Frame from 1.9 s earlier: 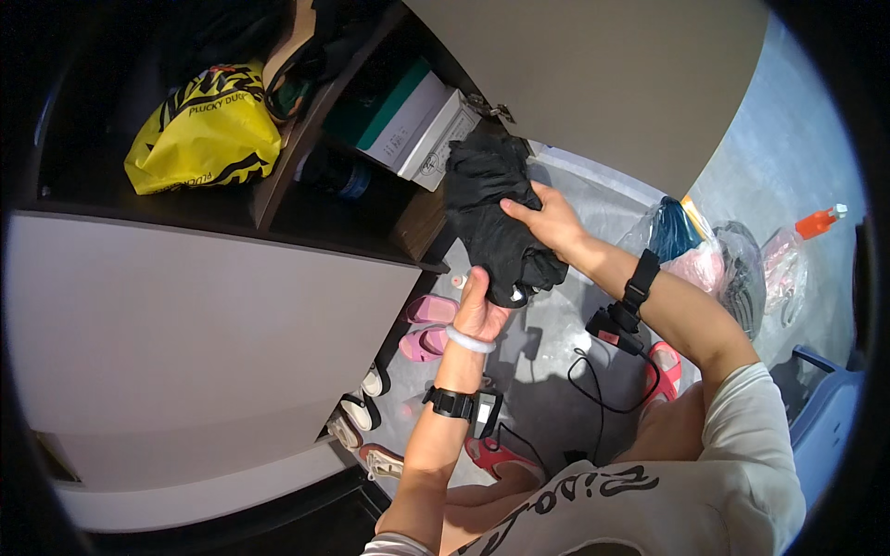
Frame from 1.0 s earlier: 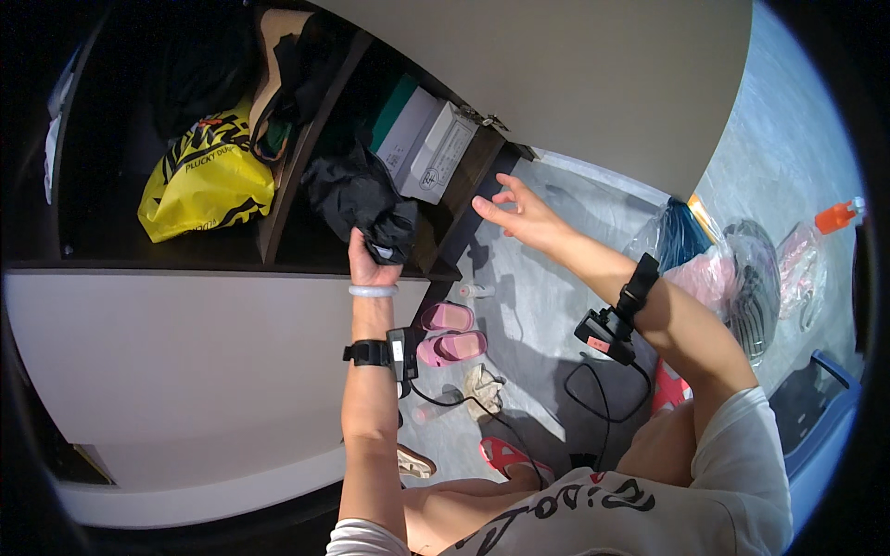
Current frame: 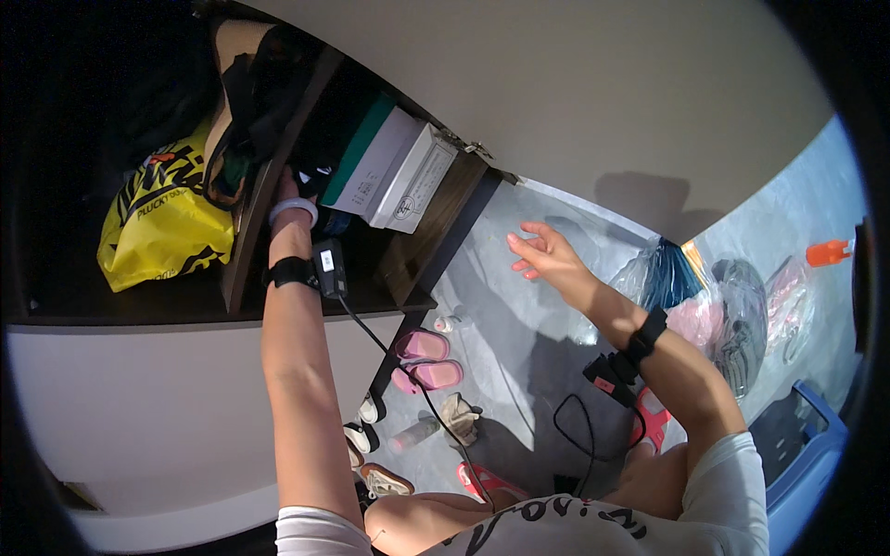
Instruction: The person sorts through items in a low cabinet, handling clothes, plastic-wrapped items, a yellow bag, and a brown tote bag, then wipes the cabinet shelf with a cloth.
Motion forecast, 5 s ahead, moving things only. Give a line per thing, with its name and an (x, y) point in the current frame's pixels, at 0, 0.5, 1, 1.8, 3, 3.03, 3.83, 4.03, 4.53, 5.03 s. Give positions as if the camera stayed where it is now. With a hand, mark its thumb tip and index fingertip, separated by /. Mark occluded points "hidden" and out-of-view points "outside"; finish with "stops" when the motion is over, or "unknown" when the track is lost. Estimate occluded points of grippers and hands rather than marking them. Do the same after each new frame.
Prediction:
gray item in clear plastic bag: (741, 322) (741, 322) (741, 322) (765, 250) (437, 140) (406, 147) (357, 136) (338, 162) (557, 269) (561, 283)
left hand: (294, 173)/(280, 186) (285, 161)/(271, 168) (427, 238)/(437, 223) (453, 238)/(459, 229) unknown
right hand: (509, 244)/(521, 234) (522, 274)/(526, 270) (636, 207)/(655, 218) (782, 276)/(792, 224) (500, 176)/(478, 163) (487, 169)/(466, 159) (413, 87)/(402, 83) (489, 105)/(474, 110) (585, 284)/(577, 271) (588, 307)/(585, 292)

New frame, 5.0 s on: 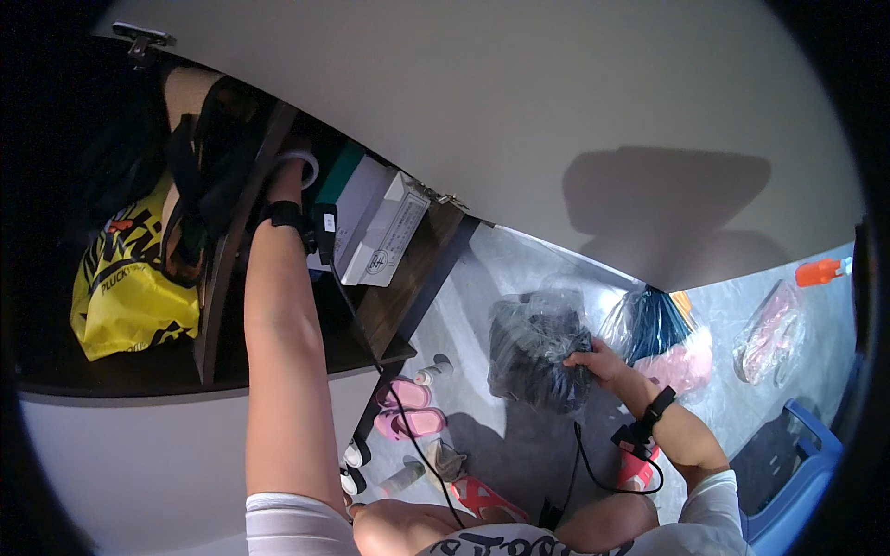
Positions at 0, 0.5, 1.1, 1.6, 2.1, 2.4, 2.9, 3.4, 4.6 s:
gray item in clear plastic bag: (538, 350) (536, 348) (545, 325) (550, 320) (551, 323) (545, 320) (550, 327) (494, 286) (442, 179)
black corded device with orange tag: hidden (312, 158) (375, 240) (352, 284) (352, 275) (362, 287) (351, 274) hidden hidden
left hand: (310, 149)/(299, 152) (306, 150)/(292, 142) (362, 276)/(361, 276) (375, 309)/(367, 316) (386, 301)/(374, 300) (408, 311)/(390, 305) (378, 279)/(363, 288) (360, 275)/(338, 275) (332, 198)/(316, 197)
right hand: (566, 366)/(563, 351) (559, 363)/(555, 352) (574, 329)/(571, 318) (583, 325)/(586, 315) (587, 327)/(591, 315) (580, 322)/(583, 313) (581, 333)/(582, 322) (539, 328)/(530, 291) (480, 205)/(471, 190)

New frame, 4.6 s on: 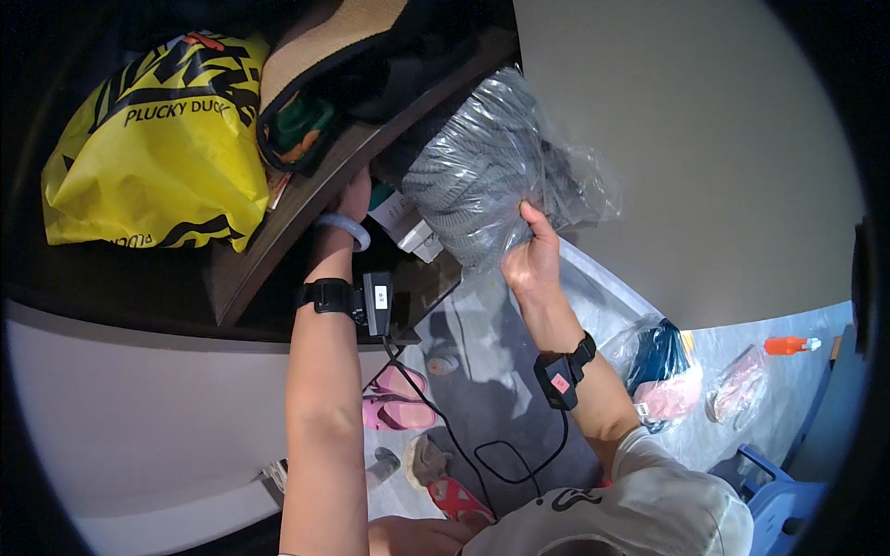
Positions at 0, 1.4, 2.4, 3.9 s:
teal and pink items in clear plastic bag: (661, 373) (661, 373) (661, 373) (496, 317)
left hand: (356, 154)/(334, 147) (382, 149)/(361, 136) (432, 218)/(422, 187) (480, 391)/(491, 346)
right hand: (517, 207)/(510, 190) (413, 155)/(401, 135) (664, 353)/(661, 347) (540, 284)/(532, 281)

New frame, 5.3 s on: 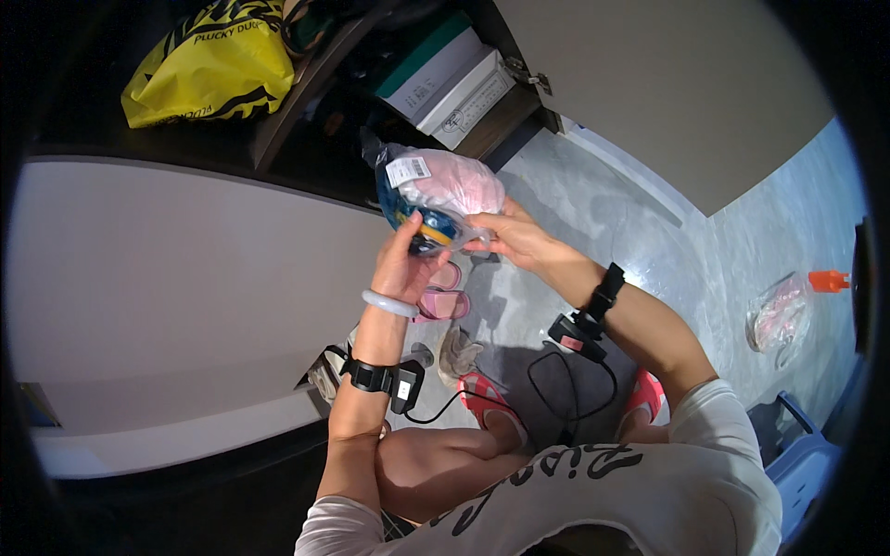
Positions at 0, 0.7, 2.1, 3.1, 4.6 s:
teal and pink items in clear plastic bag: (434, 195) (392, 144) (387, 155) (415, 195) (324, 110)
left hand: (409, 216)/(424, 217) (421, 184)/(356, 157) (387, 184)/(366, 165) (393, 240)/(419, 237) (279, 145)/(288, 132)
right hand: (464, 224)/(466, 198) (404, 182)/(401, 170) (473, 199)/(467, 200) (448, 222)/(446, 202) (455, 176)/(457, 171)

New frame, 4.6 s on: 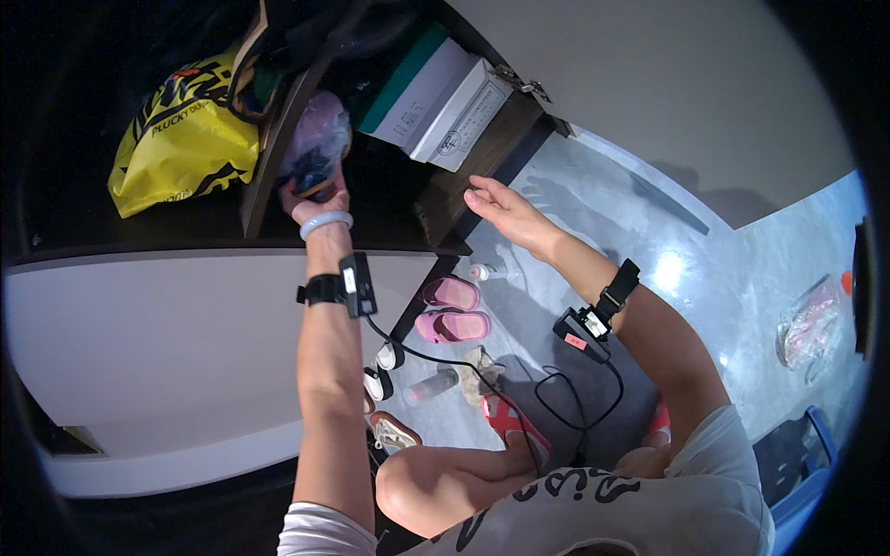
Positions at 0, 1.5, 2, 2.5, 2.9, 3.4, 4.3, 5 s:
gray bottle with translucent cap: (432, 385) hidden (435, 387) (404, 316) (376, 168) (382, 155) hidden (402, 188)
small white bottle: (487, 272) (487, 272) (487, 272) (487, 272) (487, 272) (487, 272) hidden (517, 300)
left hand: (283, 177)/(292, 161) (463, 299)/(467, 288) (439, 410)/(413, 384) (389, 338)/(374, 310) (377, 175)/(353, 156) (364, 141)/(344, 134) (386, 204)/(377, 192) (507, 322)/(506, 295)
right hand: (464, 194)/(468, 183) (590, 227)/(584, 233) (603, 251)/(597, 257) (583, 246)/(582, 248) (588, 243)/(585, 243) (604, 258)/(601, 260) (597, 236)/(592, 236) (645, 251)/(643, 256)

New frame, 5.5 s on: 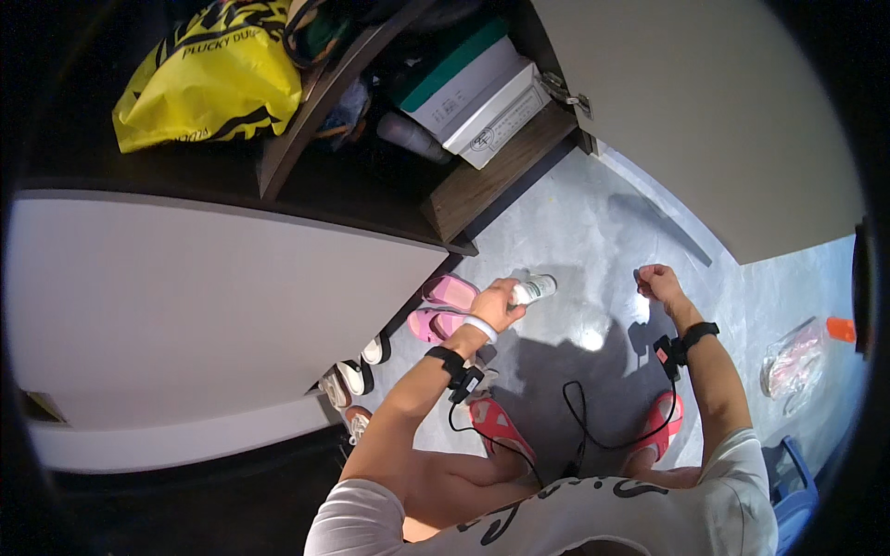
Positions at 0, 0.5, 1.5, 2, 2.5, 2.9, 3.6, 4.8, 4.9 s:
small white bottle: (531, 291) (399, 122) (370, 136) hidden hidden hidden (469, 60) stops
pink and white item in clear plastic bag: (793, 361) (793, 361) (793, 361) (793, 361) (816, 317) (767, 284) (558, 101) outside outside
left hand: (517, 310)/(512, 286) (393, 126)/(374, 129) (379, 152)/(374, 161) (464, 243)/(470, 230) (427, 303)/(427, 297) (503, 292)/(509, 279) (577, 116)/(566, 105) (363, 1)/(336, 15) (331, 5)/(312, 22)
right hand: (637, 271)/(636, 274) (633, 227)/(631, 227) (677, 236)/(677, 248) (803, 330)/(833, 363) (818, 321)/(818, 328) (785, 286)/(778, 272) (589, 94)/(586, 87) (570, 111)/(569, 105) (566, 109)/(562, 104)

